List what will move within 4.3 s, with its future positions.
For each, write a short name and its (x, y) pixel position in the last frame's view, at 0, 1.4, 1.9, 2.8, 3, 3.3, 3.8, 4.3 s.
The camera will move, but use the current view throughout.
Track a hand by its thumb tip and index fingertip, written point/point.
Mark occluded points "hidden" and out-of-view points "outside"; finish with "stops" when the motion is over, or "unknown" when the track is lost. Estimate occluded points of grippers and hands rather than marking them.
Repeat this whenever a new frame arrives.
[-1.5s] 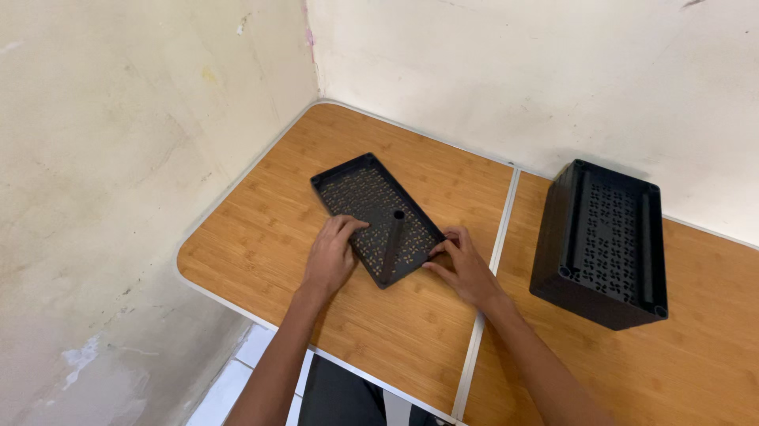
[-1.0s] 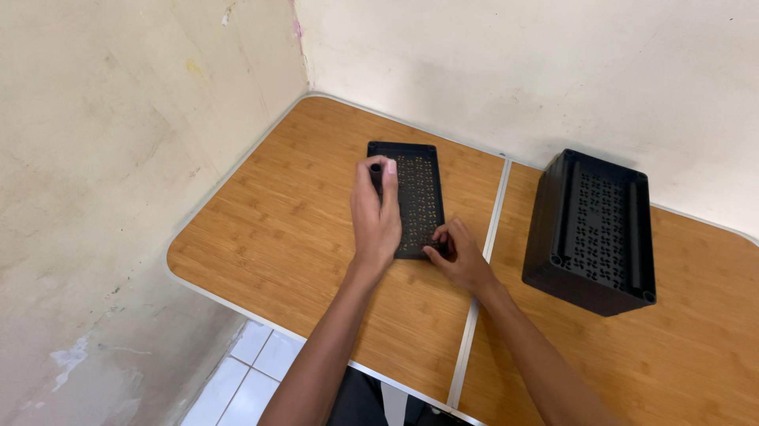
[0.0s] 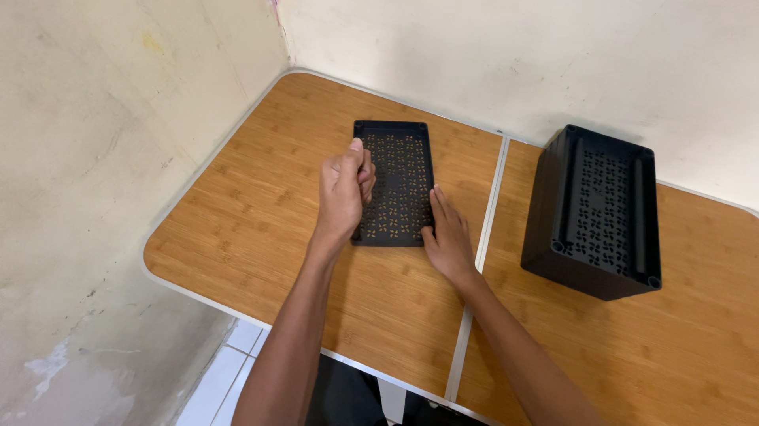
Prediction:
black perforated plastic tray: (393, 183) (395, 182) (395, 183) (400, 231) (401, 228) (383, 239) stops
black plastic tube: (355, 189) (357, 185) (356, 186) (314, 191) (311, 186) (294, 168) (295, 165) (301, 168)
left hand: (354, 140)/(355, 184) (347, 134)/(353, 177) (353, 132)/(348, 174) (302, 123)/(305, 160) (295, 112)/(302, 147) (274, 104)/(299, 126) (270, 96)/(292, 138) (278, 96)/(297, 132)
right hand: (428, 227)/(436, 190) (420, 233)/(436, 194) (418, 232)/(433, 195) (417, 231)/(420, 220) (418, 229)/(423, 216) (402, 237)/(404, 222) (413, 222)/(418, 186) (415, 221)/(421, 186)

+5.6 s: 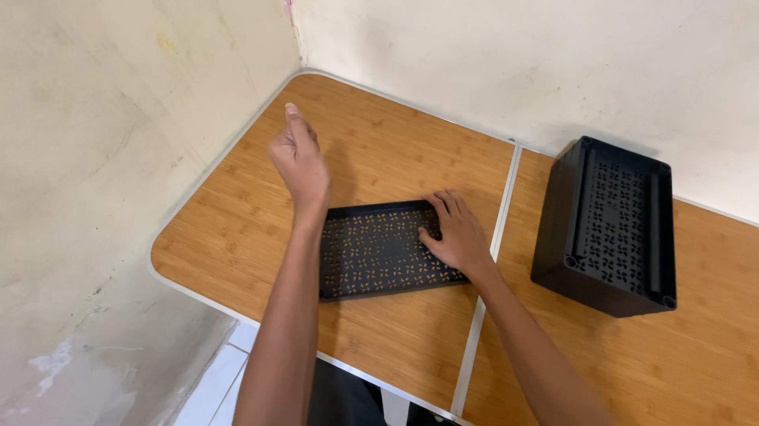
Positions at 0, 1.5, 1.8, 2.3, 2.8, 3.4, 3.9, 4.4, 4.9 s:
left hand: (291, 105)/(304, 153) (287, 104)/(304, 133) (287, 102)/(301, 141) (292, 102)/(293, 137) (290, 105)/(301, 132) (287, 111)/(298, 148) (297, 111)/(296, 146) (293, 111)/(310, 138) (292, 114)/(295, 147)

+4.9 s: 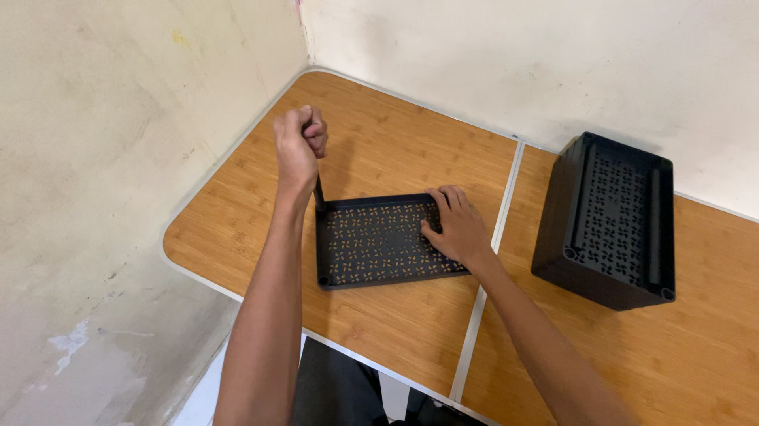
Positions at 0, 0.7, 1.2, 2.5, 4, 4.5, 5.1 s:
left hand: (301, 106)/(304, 139) (303, 106)/(321, 142) (296, 99)/(299, 139) (293, 101)/(309, 135) (291, 170)/(289, 179) (368, 230)/(361, 211) (506, 200)/(512, 184)
right hand: (423, 224)/(431, 191) (424, 223)/(432, 190) (422, 224)/(430, 192) (423, 224)/(430, 191) (422, 224)/(430, 192) (434, 213)/(440, 183) (573, 190)/(581, 173)

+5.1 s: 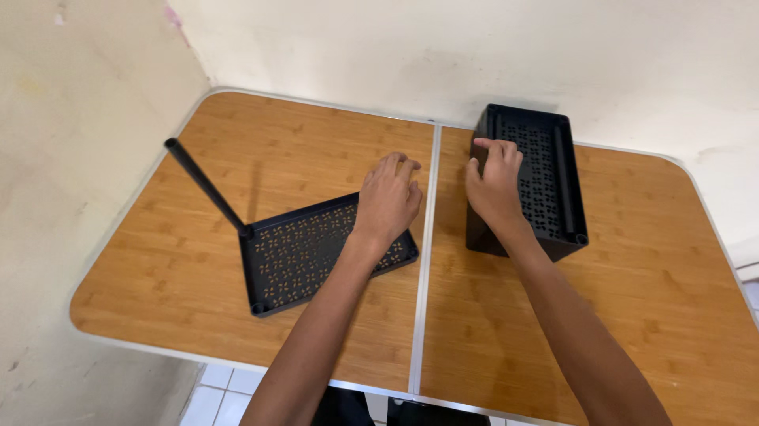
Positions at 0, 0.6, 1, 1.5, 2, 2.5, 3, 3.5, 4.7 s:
black perforated plastic tray: (323, 251) (323, 251) (323, 251) (316, 247) (281, 253) stops
black plastic tube: (497, 151) (484, 164) (457, 118) (384, 137) (374, 141) (337, 144) (355, 150) (341, 158) (345, 157)
left hand: (413, 185)/(415, 168) (458, 188)/(462, 167) (422, 190)/(421, 171) (341, 206)/(338, 190) (306, 214)/(309, 201) (306, 216)/(307, 200) stops
right hand: (473, 162)/(477, 145) (482, 181)/(498, 173) (462, 164)/(463, 142) (382, 184)/(382, 163) (353, 176)/(359, 159) (333, 180)/(331, 171) (338, 186)/(337, 177) (345, 105)/(329, 125) (349, 104)/(337, 120)

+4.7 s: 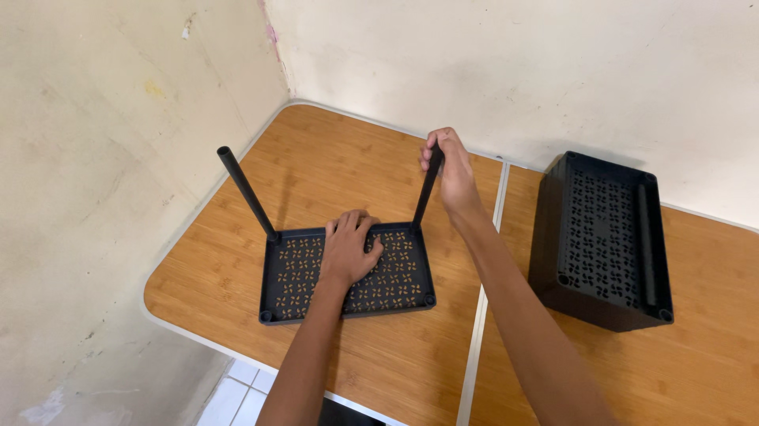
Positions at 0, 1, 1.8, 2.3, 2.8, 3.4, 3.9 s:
black perforated plastic tray: (347, 272) (349, 273) (349, 272) (354, 284) (341, 313) stops
black plastic tube: (249, 194) (249, 194) (249, 194) (249, 194) (245, 223) stops
black plastic tube: (428, 185) (430, 187) (433, 181) (432, 182) (424, 200) stops
left hand: (380, 240)/(377, 222) (383, 241)/(378, 224) (381, 239)/(377, 223) (380, 246)/(376, 221) (216, 184)/(194, 173) (207, 165)/(232, 203) (210, 170)/(231, 206)
right hand: (446, 136)/(431, 150) (427, 160)/(425, 160) (413, 180)/(425, 204) (413, 179)/(423, 197) (442, 133)/(428, 150) (437, 136)/(416, 164) (437, 139)/(433, 177)

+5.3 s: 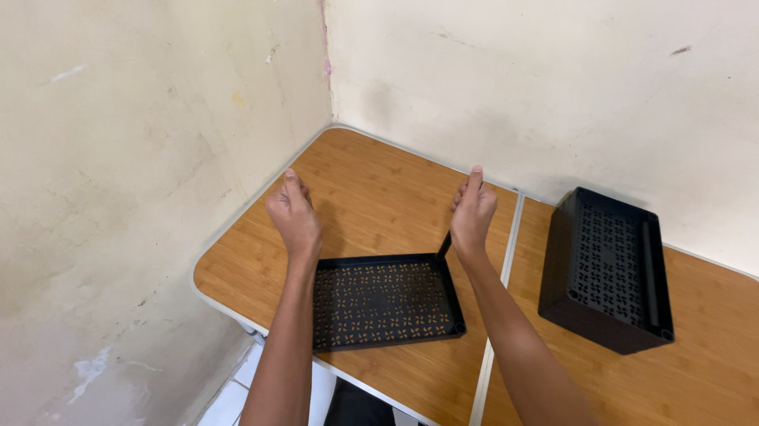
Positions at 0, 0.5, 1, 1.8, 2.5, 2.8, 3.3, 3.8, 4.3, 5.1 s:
left hand: (288, 172)/(302, 205) (286, 169)/(285, 201) (286, 166)/(290, 197) (289, 162)/(294, 190) (285, 158)/(290, 189) (286, 162)/(291, 193) (285, 167)/(300, 194) (282, 170)/(284, 206) (274, 168)/(282, 200) (378, 237)/(371, 226)
right hand: (479, 170)/(464, 201) (477, 174)/(478, 207) (480, 180)/(476, 211) (479, 179)/(467, 204) (478, 179)/(463, 193) (474, 182)/(467, 206) (478, 177)/(470, 204) (479, 177)/(473, 204) (481, 180)/(466, 200) (477, 178)/(471, 208)

